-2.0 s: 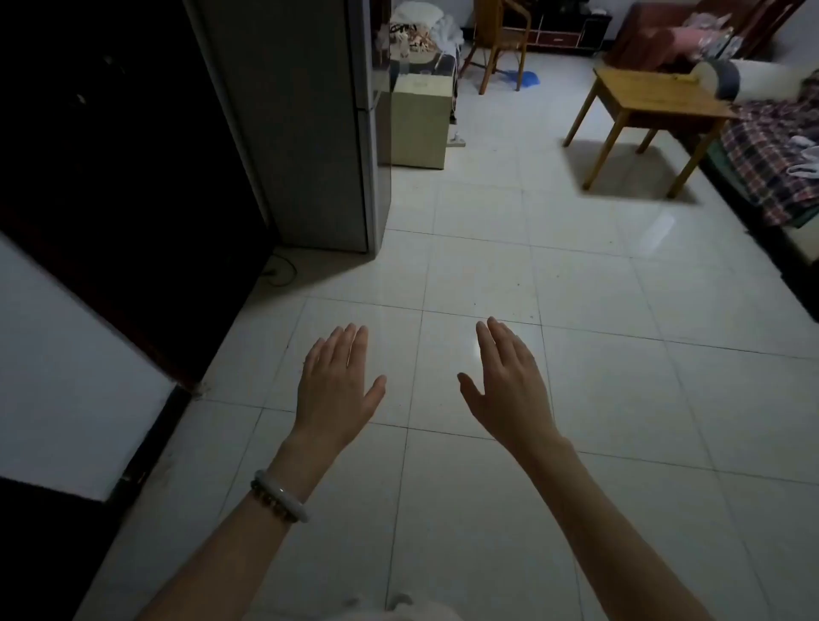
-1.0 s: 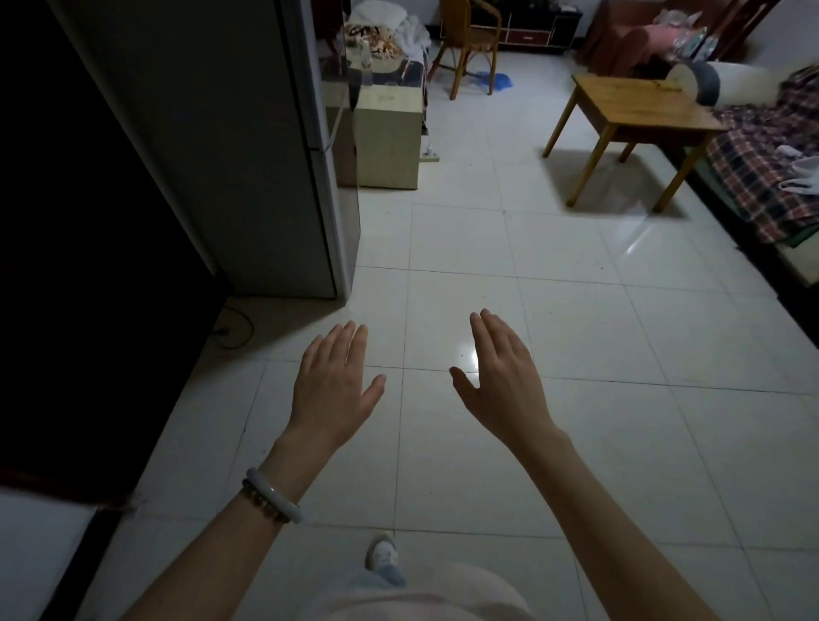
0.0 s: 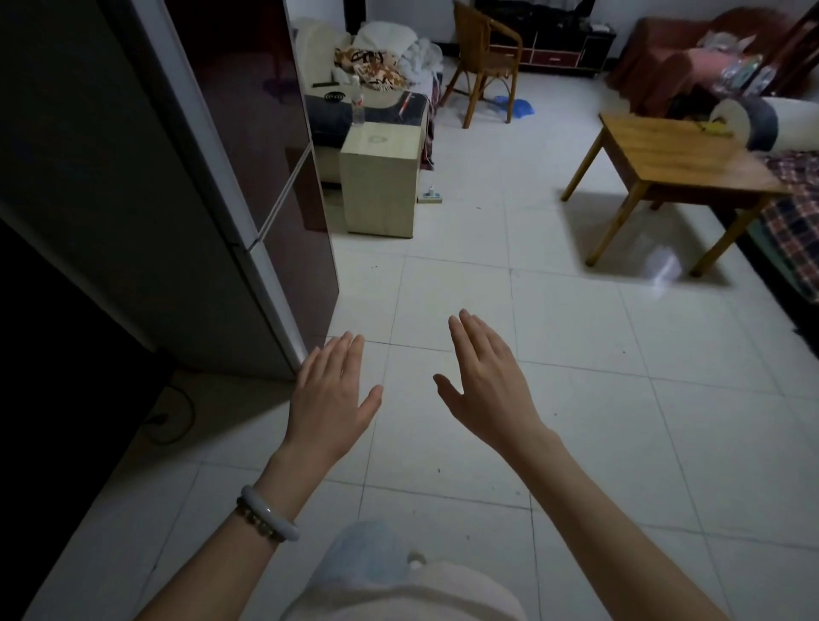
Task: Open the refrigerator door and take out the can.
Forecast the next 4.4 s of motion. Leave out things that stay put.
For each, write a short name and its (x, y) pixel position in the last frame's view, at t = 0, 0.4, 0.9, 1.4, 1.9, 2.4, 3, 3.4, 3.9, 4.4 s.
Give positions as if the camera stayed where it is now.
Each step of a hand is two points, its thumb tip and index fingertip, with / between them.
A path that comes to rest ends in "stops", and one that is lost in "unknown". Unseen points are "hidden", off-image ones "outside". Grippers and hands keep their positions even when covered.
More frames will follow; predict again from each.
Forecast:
dark red upper refrigerator door: (243, 102) (243, 102) (243, 102) (243, 102) (243, 102) (243, 102) outside outside outside outside
left hand: (377, 384)/(355, 337) (389, 291)/(370, 256) (369, 169)/(349, 141) (324, 162)/(294, 140) (235, 124)/(187, 103) (177, 47)/(111, 6) (163, 42)/(134, 32) (177, 43)/(149, 32) (283, 60)/(259, 35) (424, 46)/(403, 4)
right hand: (441, 381)/(459, 324) (440, 280)/(451, 238) (404, 178)/(407, 143) (347, 165)/(335, 128) (280, 122)/(251, 82) (205, 49)/outside (204, 44)/outside (220, 34)/outside (307, 55)/outside (408, 54)/outside

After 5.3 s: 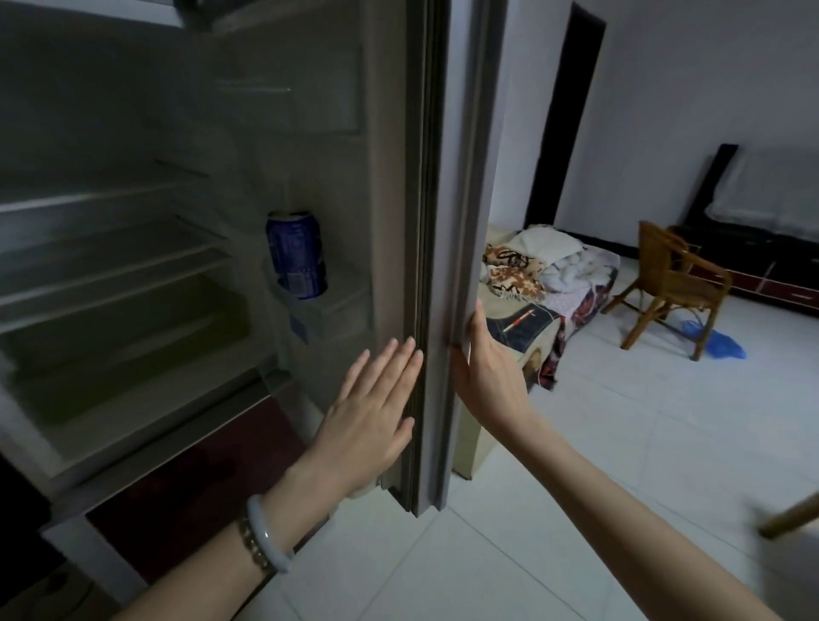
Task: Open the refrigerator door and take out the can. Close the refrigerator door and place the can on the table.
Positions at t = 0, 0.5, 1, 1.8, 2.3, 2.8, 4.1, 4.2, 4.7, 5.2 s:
dark red upper refrigerator door: (377, 243) (398, 208) (394, 195) (381, 189) (385, 190) (404, 186) (392, 191) stops
blue soda can: (297, 255) (297, 255) (297, 255) (297, 255) (297, 255) (297, 255) (447, 171) (448, 167) (449, 220) (437, 280)
left hand: (413, 415)/(413, 349) (489, 355)/(489, 294) (505, 312)/(501, 263) (490, 261)/(491, 228) (489, 260)/(491, 227) (521, 249)/(513, 237) (446, 180)/(420, 169) (447, 175)/(421, 163) (467, 219)/(432, 205) (460, 280)/(427, 262)
right hand: (457, 349)/(477, 300) (520, 284)/(532, 243) (522, 276)/(528, 226) (495, 250)/(501, 209) (495, 250)/(500, 211) (518, 227)/(513, 222) (438, 196)/(428, 177) (439, 191)/(429, 171) (465, 243)/(449, 210) (467, 317)/(437, 303)

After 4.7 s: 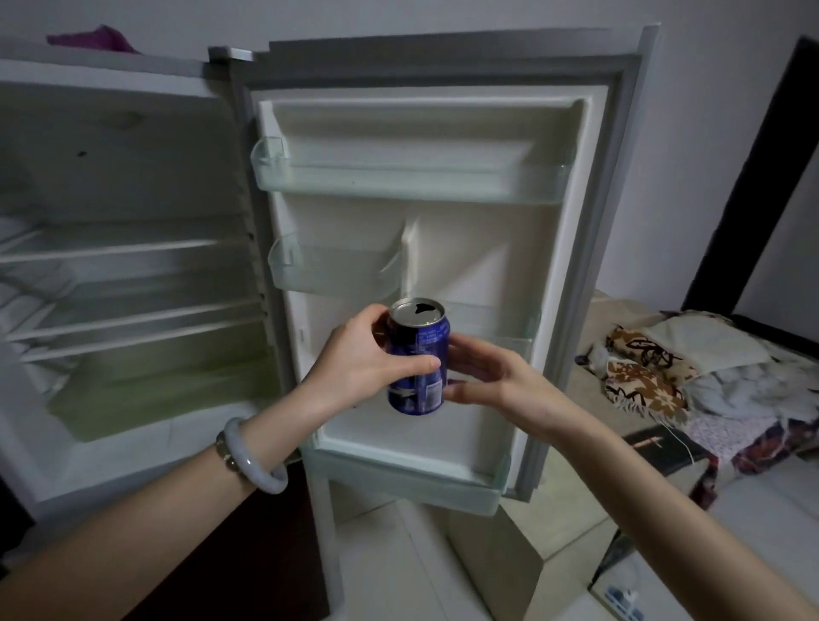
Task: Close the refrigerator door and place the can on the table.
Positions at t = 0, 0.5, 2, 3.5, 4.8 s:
dark red upper refrigerator door: (422, 269) (422, 269) (422, 269) (448, 319) (99, 330)
blue soda can: (417, 357) (395, 427) (462, 446) (402, 498) outside
left hand: (439, 366)/(411, 324) (399, 468)/(380, 409) (663, 507)/(560, 440) (615, 606)/(508, 510) outside
right hand: (443, 397)/(432, 337) (416, 523)/(397, 468) (614, 431)/(590, 385) (591, 411)/(590, 396) outside

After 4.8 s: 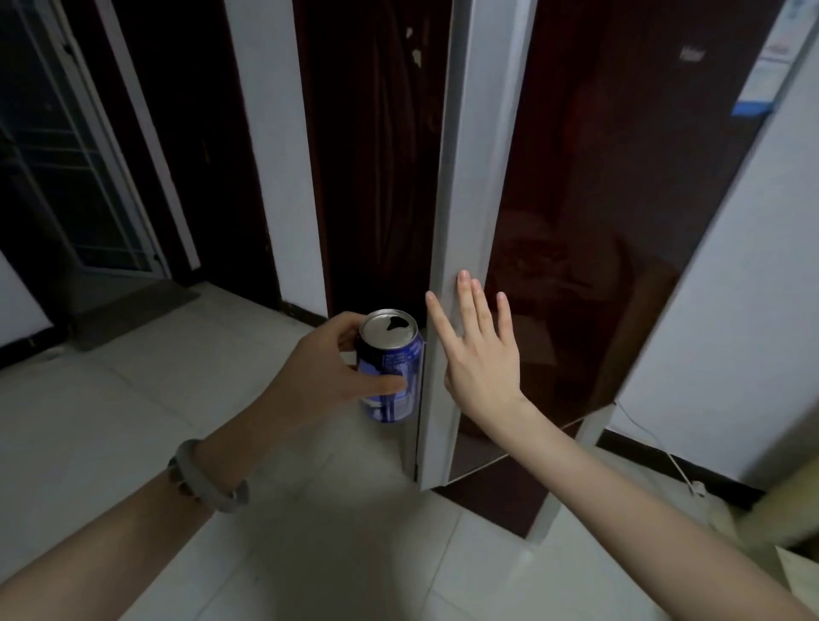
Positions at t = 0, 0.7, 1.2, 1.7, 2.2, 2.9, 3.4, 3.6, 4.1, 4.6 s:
dark red upper refrigerator door: (582, 205) (497, 183) (494, 173) (508, 168) (513, 174) (520, 196) (520, 196) (520, 196) hidden hidden
blue soda can: (389, 366) (339, 268) (361, 234) (369, 214) (367, 208) (386, 233) (427, 304) (432, 366) outside hidden
left hand: (405, 386)/(387, 329) (345, 276)/(343, 249) (367, 241)/(364, 217) (371, 221)/(374, 200) (367, 212)/(376, 197) (379, 237)/(401, 226) (414, 314)/(445, 292) (411, 378)/(460, 355) outside unknown
right hand: (470, 347)/(440, 288) (399, 273)/(395, 226) (400, 248)/(402, 204) (414, 232)/(415, 194) (418, 225)/(421, 191) (409, 275)/(409, 267) (436, 347)/(434, 329) (433, 436)/(441, 407) outside unknown

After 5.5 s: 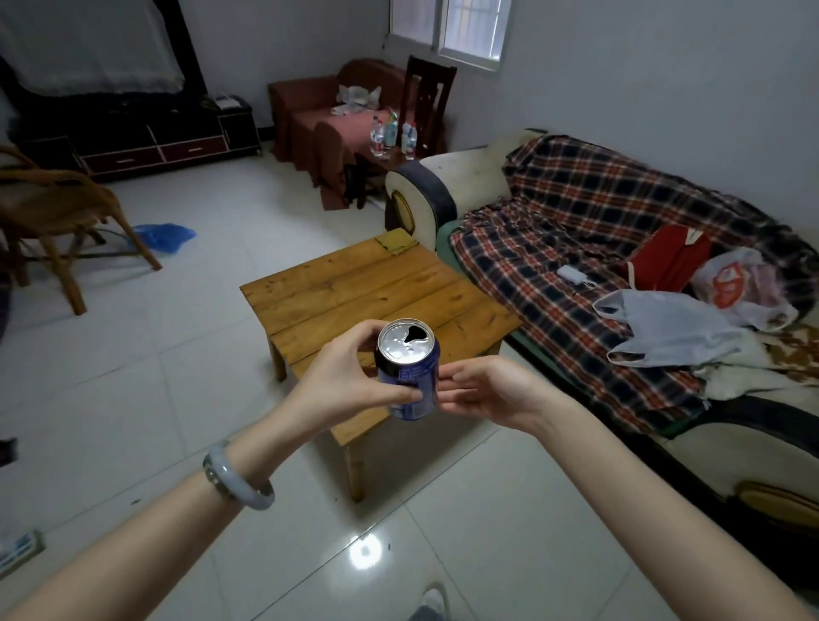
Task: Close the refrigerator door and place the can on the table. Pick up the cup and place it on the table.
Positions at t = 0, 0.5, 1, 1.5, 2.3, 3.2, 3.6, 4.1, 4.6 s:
blue soda can: (408, 369) (429, 250) (401, 201) (388, 238) (378, 294) (384, 267) (384, 267) hidden hidden
left hand: (423, 394)/(407, 330) (441, 265)/(424, 229) (411, 218)/(395, 194) (398, 254)/(380, 237) (388, 305)/(371, 293) (374, 288)/(346, 264) (352, 303)/(307, 285) (301, 430)/(228, 440) outside
right hand: (452, 382)/(424, 379) (447, 270)/(436, 271) (413, 221)/(406, 221) (400, 249)/(396, 246) (385, 299)/(380, 303) (382, 246)/(368, 239) (349, 259)/(320, 251) (280, 386)/(225, 386) outside

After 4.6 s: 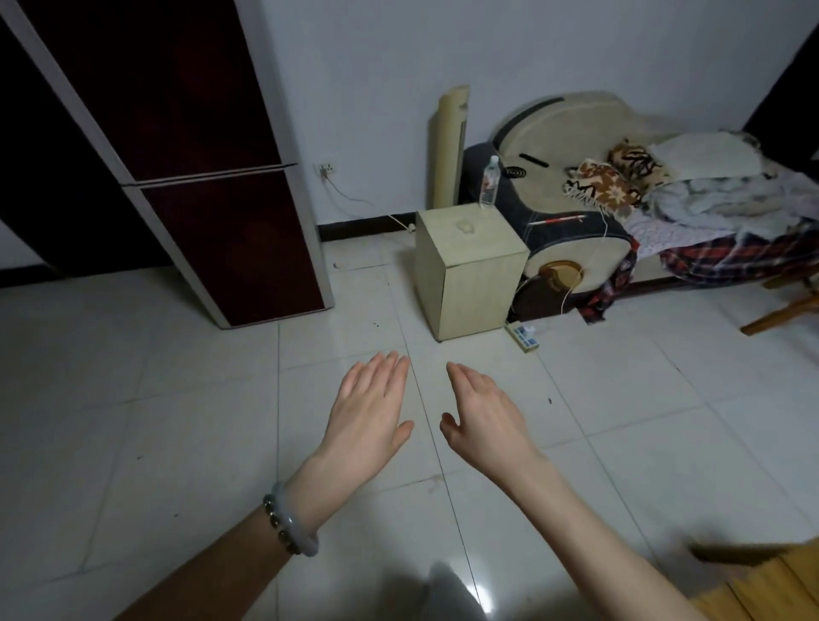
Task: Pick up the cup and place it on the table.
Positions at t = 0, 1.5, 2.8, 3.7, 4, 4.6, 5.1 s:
clear plastic cup: (466, 227) (466, 227) (466, 227) (473, 204) (482, 169) (489, 154) (460, 212)
left hand: (406, 437)/(397, 366) (370, 167)/(378, 138) (451, 197)/(458, 191) (469, 201)/(479, 200) (473, 166)/(487, 163) (472, 147)/(497, 149) (439, 201)/(468, 211)
right hand: (447, 410)/(448, 361) (393, 154)/(402, 139) (470, 206)/(483, 205) (471, 204)/(481, 205) (479, 175)/(488, 174) (469, 164)/(485, 154) (430, 229)/(453, 210)

